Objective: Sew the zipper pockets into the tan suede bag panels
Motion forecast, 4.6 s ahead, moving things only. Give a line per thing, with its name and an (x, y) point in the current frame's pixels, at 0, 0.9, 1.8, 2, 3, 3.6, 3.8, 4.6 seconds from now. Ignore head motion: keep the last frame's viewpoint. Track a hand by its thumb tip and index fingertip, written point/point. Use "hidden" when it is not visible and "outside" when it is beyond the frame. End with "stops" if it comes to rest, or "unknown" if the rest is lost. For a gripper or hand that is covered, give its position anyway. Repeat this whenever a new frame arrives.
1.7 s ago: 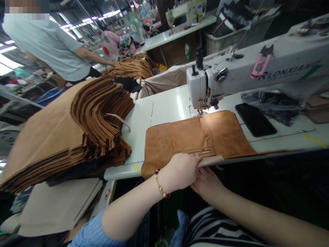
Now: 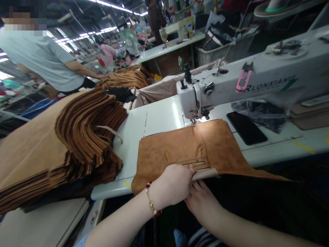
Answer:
left hand: (188, 179)/(195, 175) (212, 214)/(198, 173) (175, 162)/(172, 148) (176, 162)/(172, 148) (205, 188)/(208, 182) (197, 183)/(202, 168) (197, 179)/(203, 170) (196, 178)/(206, 164)
right hand: (186, 194)/(182, 188) (203, 234)/(187, 225) (218, 174)/(202, 167) (217, 166)/(202, 165) (206, 160)/(204, 161) (207, 160)/(205, 163) (210, 163)/(203, 165) (216, 182)/(206, 170)

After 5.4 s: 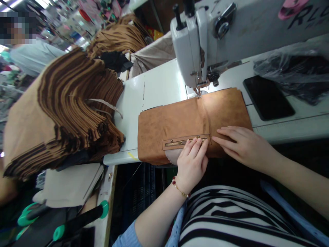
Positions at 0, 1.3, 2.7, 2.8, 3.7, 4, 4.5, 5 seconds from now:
left hand: (204, 154)/(209, 140) (204, 156)/(209, 143) (202, 158)/(205, 150) (201, 156)/(204, 150) (172, 119)/(166, 105) (197, 131)/(208, 131) (201, 132)/(204, 132) (200, 122)/(210, 121)
right hand: (225, 146)/(214, 140) (221, 137)/(212, 132) (224, 150)/(207, 143) (223, 150)/(207, 143) (221, 151)/(205, 144) (220, 150)/(206, 144) stops

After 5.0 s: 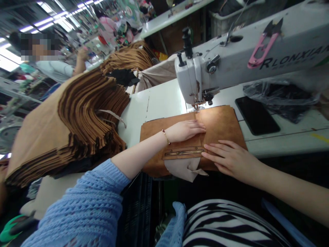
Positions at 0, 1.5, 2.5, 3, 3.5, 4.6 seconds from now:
left hand: (198, 134)/(207, 134) (195, 143)/(201, 143) (191, 136)/(199, 135) (198, 144)/(201, 142) (206, 140)/(202, 138) (197, 151)/(205, 146)

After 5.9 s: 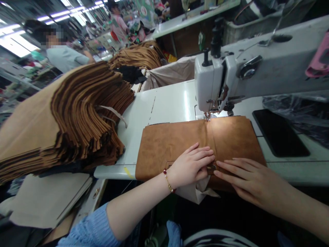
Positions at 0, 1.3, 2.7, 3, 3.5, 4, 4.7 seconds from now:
tan suede bag panel with zipper pocket: (199, 150) (192, 135) (189, 125) (189, 125) (189, 121) (188, 118) (188, 117)
left hand: (207, 168)/(216, 160) (203, 144)/(212, 135) (200, 133)/(209, 128) (199, 134)/(208, 128) (198, 131)/(208, 125) (198, 127)/(206, 122) (198, 126)/(206, 122)
right hand: (236, 182)/(216, 175) (224, 151)/(210, 145) (220, 133)/(208, 128) (220, 132)/(207, 127) (219, 129)/(207, 124) (222, 124)/(213, 126) (220, 124)/(211, 124)

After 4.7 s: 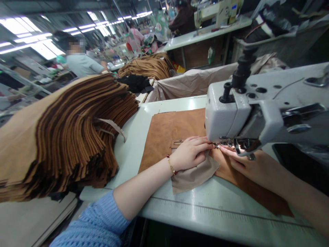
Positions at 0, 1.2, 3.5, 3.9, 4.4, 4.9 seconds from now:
tan suede bag panel with zipper pocket: (194, 141) (196, 177) (215, 184) (208, 182) (204, 187) (204, 189)
left hand: (206, 154)/(215, 150) (212, 202)/(202, 172) (224, 193)/(217, 185) (209, 180)/(215, 159) (182, 205)/(189, 179) (186, 210)/(189, 194)
right hand: (233, 156)/(221, 154) (241, 219)/(223, 199) unknown

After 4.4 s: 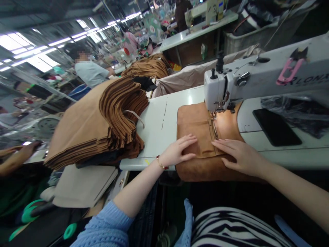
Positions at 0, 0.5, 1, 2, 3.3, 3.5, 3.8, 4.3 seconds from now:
left hand: (194, 152)/(197, 138) (197, 156)/(198, 149) (190, 150)/(194, 146) (184, 157)/(194, 148) (210, 156)/(222, 149) (208, 157)/(221, 150) (213, 158)/(221, 148) (216, 151)/(218, 147)
right hand: (224, 156)/(213, 144) (218, 154)/(212, 146) (214, 151)/(212, 144) (220, 155)/(212, 149) (235, 155)/(220, 151) (240, 160)/(229, 152) (236, 173)/(228, 170) (221, 156)/(226, 154)

